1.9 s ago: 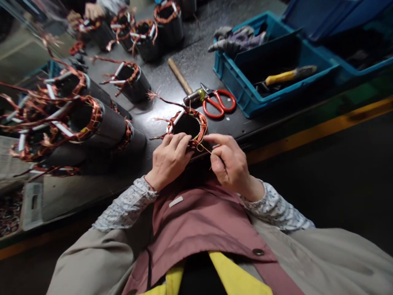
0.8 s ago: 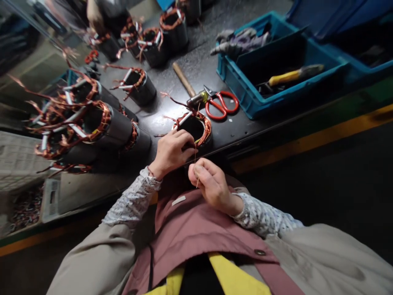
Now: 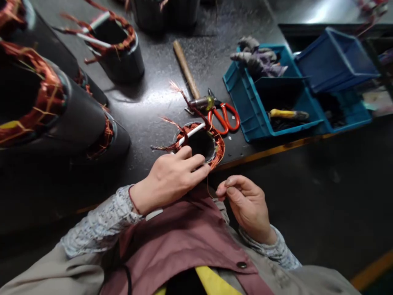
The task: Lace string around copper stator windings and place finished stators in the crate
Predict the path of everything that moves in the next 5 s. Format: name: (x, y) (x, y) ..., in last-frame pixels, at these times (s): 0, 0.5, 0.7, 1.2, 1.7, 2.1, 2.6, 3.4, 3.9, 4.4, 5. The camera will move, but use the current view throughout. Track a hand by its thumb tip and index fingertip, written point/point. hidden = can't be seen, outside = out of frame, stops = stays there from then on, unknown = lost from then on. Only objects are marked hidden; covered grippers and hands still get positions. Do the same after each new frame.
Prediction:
copper-wound stator: (200, 147) (202, 149) (204, 150) (206, 154) (205, 154) (227, 171) (237, 165) (212, 150) stops
thin lacing string: (209, 188) (215, 190) (220, 199) (233, 208) (220, 207) (228, 201) (230, 193) (212, 187) (214, 191) (210, 184) (208, 177)
left hand: (202, 171)/(205, 169) (205, 170)/(205, 168) (205, 171)/(206, 167) (202, 174)/(200, 167) (204, 174)/(202, 167) (225, 208)/(232, 190) (223, 185)/(222, 182) (205, 158)/(207, 154) (207, 159)/(208, 157) (208, 161)/(208, 157) (208, 156)/(202, 157)
right hand: (228, 186)/(226, 184) (238, 204)/(234, 208) (230, 228)/(222, 237) (263, 227)/(255, 230) (218, 226)/(211, 227) (233, 214)/(228, 205) (237, 199)/(233, 205) (217, 183)/(216, 191) (223, 193)/(225, 205) (215, 186)/(215, 196) (211, 187)/(209, 184)

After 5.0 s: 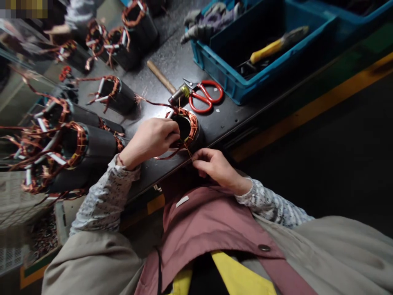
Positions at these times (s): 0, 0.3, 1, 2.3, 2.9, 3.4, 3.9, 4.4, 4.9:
left hand: (179, 136)/(179, 139) (180, 138)/(179, 144) (191, 152)/(193, 155) (189, 154)/(193, 156) (186, 156)/(191, 156) (187, 156)/(180, 162) (187, 157)/(181, 161) (185, 157)/(189, 157) (182, 153)/(185, 151)
right hand: (193, 161)/(193, 159) (195, 160)/(193, 159) (197, 166)/(190, 162) (195, 160)/(190, 158) (185, 146)/(189, 158) (183, 150)/(189, 158) (181, 149)/(189, 157) (187, 149)/(195, 156) (191, 162)/(198, 169)

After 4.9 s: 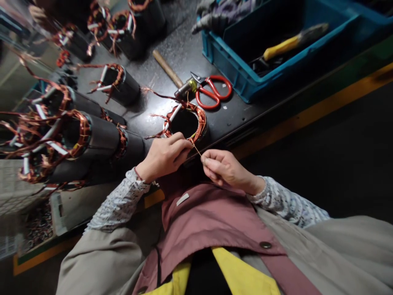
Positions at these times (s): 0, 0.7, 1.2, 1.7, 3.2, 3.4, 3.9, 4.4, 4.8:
thin lacing string: (197, 150) (198, 148) (193, 153) (181, 154) (176, 142) (175, 144) (173, 146) stops
red-handled scissors: (211, 90) (211, 90) (211, 90) (211, 90) (211, 90) (211, 90) (200, 93) (247, 150) (218, 151)
left hand: (188, 149)/(191, 148) (191, 146)/(190, 136) (193, 146)/(191, 139) (192, 145)/(191, 139) (176, 146)/(180, 157) (141, 163)/(152, 164) (174, 148)/(177, 152) (174, 155)/(183, 155) (175, 156)/(183, 157)
right hand: (199, 159)/(204, 166) (208, 158)/(203, 163) (198, 172)/(190, 176) (188, 161)/(184, 166) (184, 144)/(177, 133) (207, 116)/(198, 105) (200, 110)/(206, 98) (230, 157)/(212, 138) (196, 165)/(202, 158)

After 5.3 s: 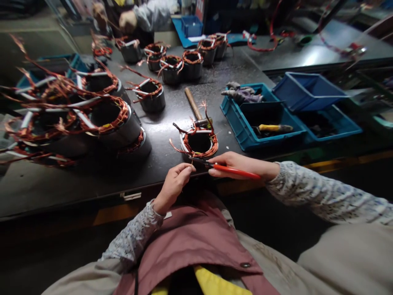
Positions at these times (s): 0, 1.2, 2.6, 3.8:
copper-wound stator: (200, 147) (184, 135) (169, 115) (169, 115)
red-handled scissors: (226, 170) (221, 147) stops
wooden-handled mallet: (195, 109) (195, 109) (213, 119) (211, 107)
left hand: (193, 167)/(195, 172) (173, 151)/(180, 139) (126, 183)/(137, 186) (128, 121)/(124, 100)
right hand: (208, 175)/(211, 176) (221, 112)/(216, 112) (209, 125)/(213, 124) (212, 111)/(210, 115)

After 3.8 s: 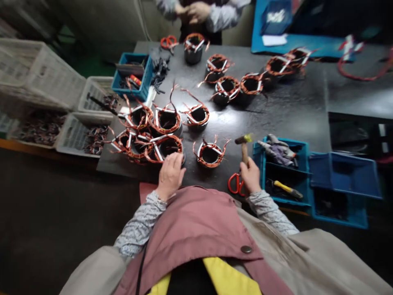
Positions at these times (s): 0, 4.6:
wooden-handled mallet: (244, 152) (115, 225)
left hand: (185, 167)/(187, 154) (36, 237)/(34, 239)
right hand: (242, 161)/(241, 158) (90, 255)/(92, 255)

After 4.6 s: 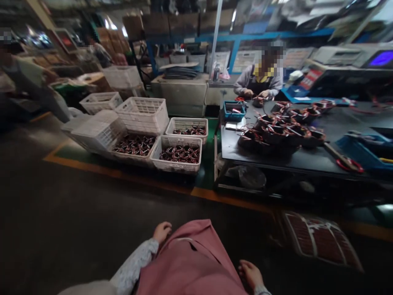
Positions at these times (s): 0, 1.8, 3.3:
left hand: (174, 227)/(172, 230) (265, 144)/(266, 146) (204, 135)/(206, 143)
right hand: (238, 261)/(239, 261) (296, 138)/(297, 139) (210, 151)/(209, 157)

